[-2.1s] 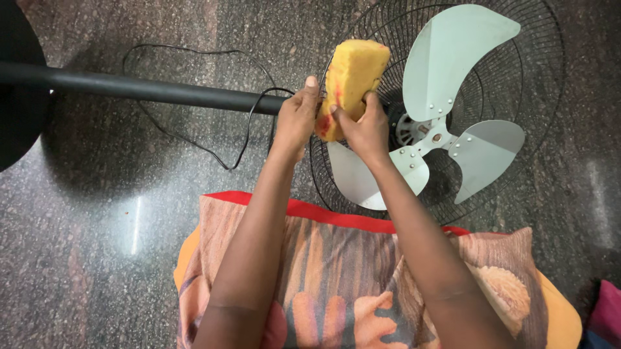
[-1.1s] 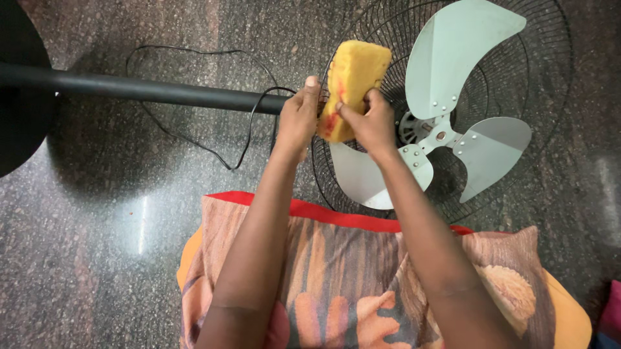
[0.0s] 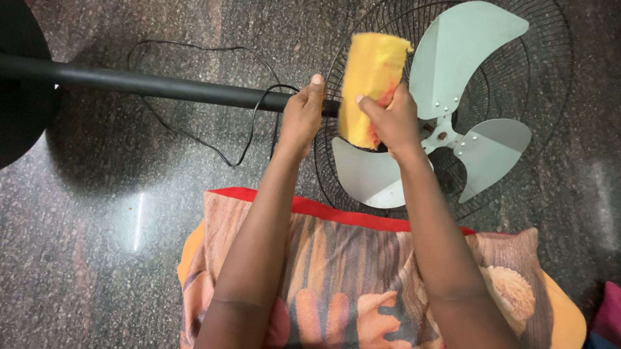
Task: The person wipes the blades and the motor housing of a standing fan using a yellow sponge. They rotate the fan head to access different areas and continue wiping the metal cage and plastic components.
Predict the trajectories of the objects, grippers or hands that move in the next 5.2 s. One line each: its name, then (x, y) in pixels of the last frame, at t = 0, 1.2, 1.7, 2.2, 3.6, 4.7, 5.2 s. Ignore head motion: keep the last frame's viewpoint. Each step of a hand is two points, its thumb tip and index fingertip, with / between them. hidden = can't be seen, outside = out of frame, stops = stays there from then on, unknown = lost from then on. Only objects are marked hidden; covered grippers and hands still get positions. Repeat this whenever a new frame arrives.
yellow sponge: (372, 85) (382, 74) (368, 83) (495, 62) (433, 49) (410, 51) (378, 68)
left hand: (318, 78)/(328, 100) (319, 81)/(328, 101) (316, 82)/(321, 104) (327, 86)/(324, 93) (350, 123)/(344, 84) (351, 118)/(345, 100) (328, 108)/(337, 100)
right hand: (361, 100)/(373, 85) (368, 98)/(378, 85) (362, 100)/(367, 95) (468, 82)/(491, 61) (412, 79)/(440, 57) (391, 76)/(410, 65) (363, 89)/(382, 78)

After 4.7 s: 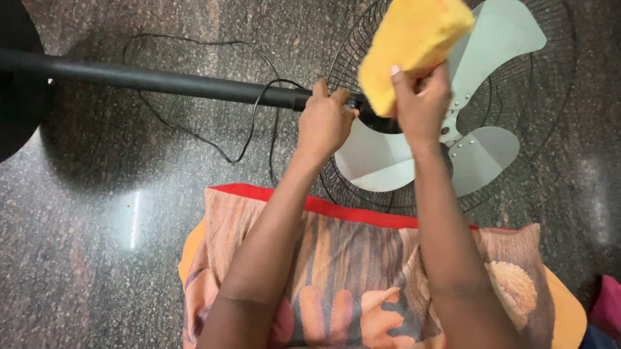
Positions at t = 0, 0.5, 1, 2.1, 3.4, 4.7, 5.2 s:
yellow sponge: (414, 47) (381, 64) (382, 62) (382, 69) (396, 101) (391, 80) (394, 23)
pale green three-blade fan rotor: (444, 131) (448, 134) (448, 134) (447, 133) (426, 135) stops
left hand: (353, 113)/(347, 95) (330, 104)/(340, 95) stops
right hand: (394, 72)/(414, 61) (366, 85)/(385, 74) (364, 90)/(387, 79) (382, 105)/(403, 87) (421, 117)/(402, 84) (408, 96)/(394, 72) (406, 62)/(410, 13)

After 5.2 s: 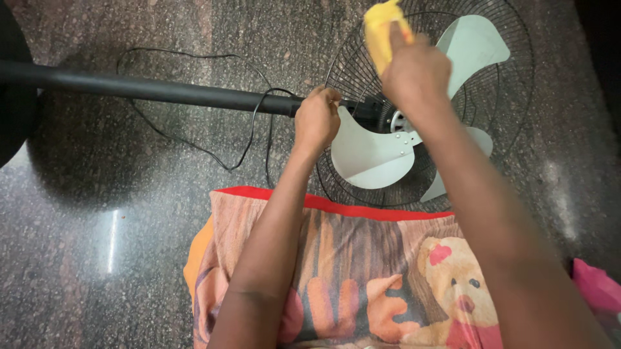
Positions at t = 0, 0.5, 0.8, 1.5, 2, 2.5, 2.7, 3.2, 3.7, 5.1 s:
yellow sponge: (385, 34) (483, 64) (437, 99) (453, 133) (449, 111) (436, 111) (431, 125) (421, 54) (417, 76) (393, 45)
left hand: (331, 103)/(338, 98) (331, 95)/(332, 86) (348, 98)/(347, 82) (350, 109)/(334, 91) (359, 113)/(351, 94) (361, 113)/(347, 91) (353, 112)/(338, 100) (371, 120)/(353, 88) (362, 119)/(345, 90) (359, 127)/(338, 92)
right hand: (398, 68)/(399, 26) (478, 86)/(515, 40) (445, 115)/(461, 72) (464, 138)/(468, 98) (461, 118)/(485, 84) (442, 123)/(468, 84) (438, 138)/(455, 95) (419, 77)/(452, 23) (425, 89)/(435, 48) (373, 57)/(402, 46)

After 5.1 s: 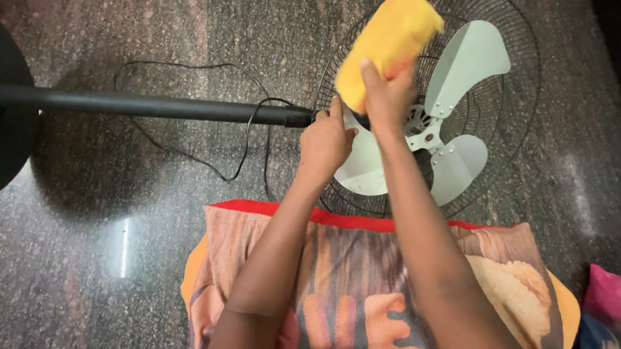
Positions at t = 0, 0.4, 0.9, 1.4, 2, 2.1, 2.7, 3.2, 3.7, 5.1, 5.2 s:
yellow sponge: (388, 48) (404, 66) (388, 61) (379, 74) (372, 96) (374, 98) (362, 105) (401, 72) (381, 90) (479, 82) (474, 78)
left hand: (356, 132)/(334, 97) (335, 104)/(323, 84) (332, 109)/(318, 90) (331, 110)/(317, 89) (329, 109)/(317, 90) (327, 109)/(318, 90) (322, 105)/(315, 89) (321, 104)/(315, 89) (321, 104)/(314, 88) (340, 105)/(329, 80) (351, 111)/(342, 86)
right hand: (367, 61)/(398, 49) (380, 82)/(410, 78) (360, 86)/(393, 69) (349, 104)/(374, 96) (354, 111)/(375, 105) (345, 111)/(363, 101) (354, 112)/(371, 105) (369, 99)/(385, 91) (368, 103)/(395, 98) (445, 98)/(453, 85) (446, 98)/(455, 83)

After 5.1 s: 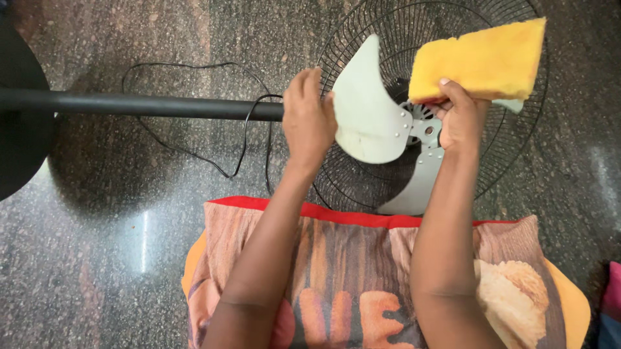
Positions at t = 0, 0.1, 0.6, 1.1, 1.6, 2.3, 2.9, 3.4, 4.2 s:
yellow sponge: (480, 64) (474, 60) (465, 50) (406, 32) (405, 36) (375, 64) (378, 55) (383, 56) (496, 48)
left hand: (330, 95)/(316, 71) (341, 102)/(330, 76) (344, 122)/(330, 122) (351, 121)/(336, 85) (349, 122)/(338, 98) (346, 125)/(337, 106) (346, 131)/(334, 116) (344, 132)/(335, 122) (357, 171)/(348, 160)
right hand: (443, 83)/(453, 69) (444, 84)/(455, 67) (419, 74)/(442, 59) (389, 70)/(441, 34) (390, 68)/(423, 34) (363, 93)/(387, 75) (359, 87)/(387, 63) (365, 86)/(392, 63) (467, 82)/(507, 49)

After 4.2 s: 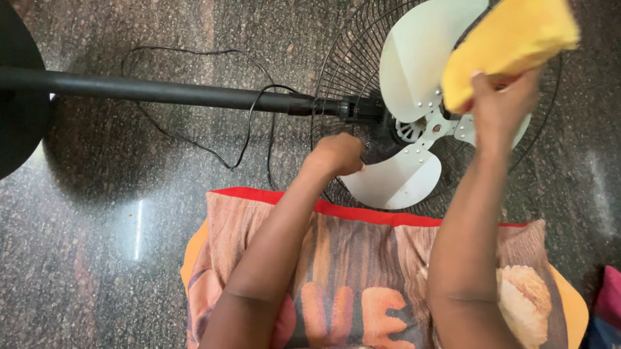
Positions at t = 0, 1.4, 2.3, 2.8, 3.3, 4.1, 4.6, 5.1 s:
yellow sponge: (509, 47) (435, 48) (398, 49) (385, 65) (387, 67) (352, 80) (371, 88) (359, 91)
left hand: (362, 168)/(353, 157) (352, 115)/(336, 76) (331, 94)/(317, 77) (327, 97)/(319, 82) (325, 95)/(321, 82) (320, 93)/(322, 85) stops
right hand: (478, 80)/(521, 47) (416, 79)/(445, 61) (376, 77)/(406, 57) (375, 94)/(394, 72) (373, 95)/(398, 77) (336, 105)/(358, 84) (363, 107)/(381, 97) (352, 110)/(352, 106)

